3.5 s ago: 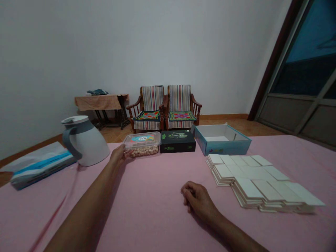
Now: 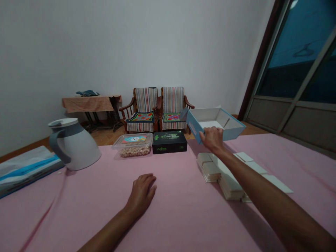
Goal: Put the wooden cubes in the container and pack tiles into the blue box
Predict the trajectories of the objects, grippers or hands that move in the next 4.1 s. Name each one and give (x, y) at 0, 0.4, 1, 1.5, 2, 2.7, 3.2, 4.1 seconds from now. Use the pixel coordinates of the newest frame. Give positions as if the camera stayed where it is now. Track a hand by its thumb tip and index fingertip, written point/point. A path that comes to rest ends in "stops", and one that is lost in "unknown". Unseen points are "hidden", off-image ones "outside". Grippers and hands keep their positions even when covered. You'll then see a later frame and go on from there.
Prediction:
blue cardboard box with hinged lid: (215, 125) (194, 137) (160, 208) (160, 220) (161, 214) (154, 191) (164, 191) (169, 196)
left hand: (155, 186)/(157, 180) (153, 198)/(153, 192) (97, 216)/(116, 207) (115, 199)/(119, 199) (119, 191)/(120, 187) (123, 206)/(120, 203) (131, 226)/(126, 218) outside/(155, 244)
right hand: (201, 133)/(203, 135) (182, 180)/(186, 183) outside outside outside (199, 182)/(188, 177) (190, 210)/(188, 202) (213, 181)/(210, 184)

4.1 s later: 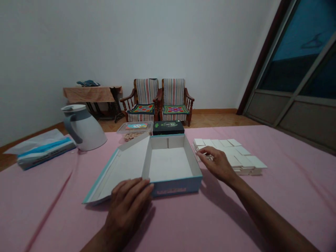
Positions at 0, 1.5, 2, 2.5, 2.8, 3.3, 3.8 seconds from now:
blue cardboard box with hinged lid: (165, 165) (161, 160) stops
left hand: (145, 201)/(154, 190) (168, 198)/(173, 202) (169, 200)/(175, 197) unknown
right hand: (200, 153)/(198, 156) (216, 144)/(215, 142) (211, 147)/(209, 146) (196, 169)/(196, 172) (195, 174)/(194, 176) stops

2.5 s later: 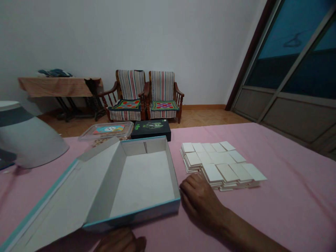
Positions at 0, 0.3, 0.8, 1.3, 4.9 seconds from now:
right hand: (184, 193)/(183, 198) (183, 200)/(181, 203) (183, 201)/(180, 201) (184, 201)/(181, 201) (177, 157)/(177, 148)

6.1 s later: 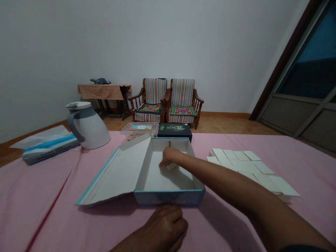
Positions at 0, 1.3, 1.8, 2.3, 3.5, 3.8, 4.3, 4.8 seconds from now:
small stack of white tiles: hidden (161, 153) (158, 153) (154, 153) stops
small stack of white tiles: (212, 161) hidden hidden hidden (209, 165) (208, 165) (205, 146) (189, 154)

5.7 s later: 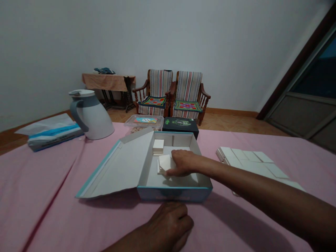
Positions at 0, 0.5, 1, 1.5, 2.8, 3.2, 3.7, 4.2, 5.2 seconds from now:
small stack of white tiles: (165, 165) (164, 162) (164, 163) (158, 160) (160, 157) stops
small stack of white tiles: (291, 186) (291, 186) (291, 186) (291, 186) (291, 186) (291, 186) (291, 186) (297, 193) (299, 195)
left hand: (187, 231)/(185, 235) (186, 231)/(186, 236) (185, 231)/(185, 236) (186, 230)/(185, 235) (189, 222)/(194, 225) (196, 227)/(200, 232) (254, 212)/(239, 190) (258, 181)/(235, 169) (262, 189)/(250, 178)
right hand: (166, 176)/(173, 159) (170, 166)/(167, 154) (184, 168)/(180, 170) (174, 174)/(169, 171) (251, 152)/(243, 150) (251, 164)/(243, 161) (301, 164)/(294, 164) (296, 176)/(287, 181) (297, 179)/(291, 179)

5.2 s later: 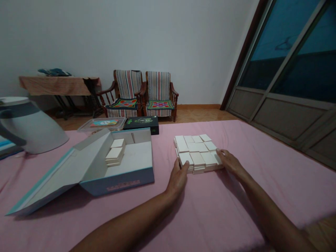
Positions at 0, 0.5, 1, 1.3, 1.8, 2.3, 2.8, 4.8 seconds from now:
left hand: (188, 161)/(186, 155) (188, 164)/(186, 157) (187, 165)/(185, 157) (185, 164)/(182, 157) (175, 169)/(171, 163) (166, 190)/(165, 178) (166, 193)/(166, 180) (134, 179)/(133, 169)

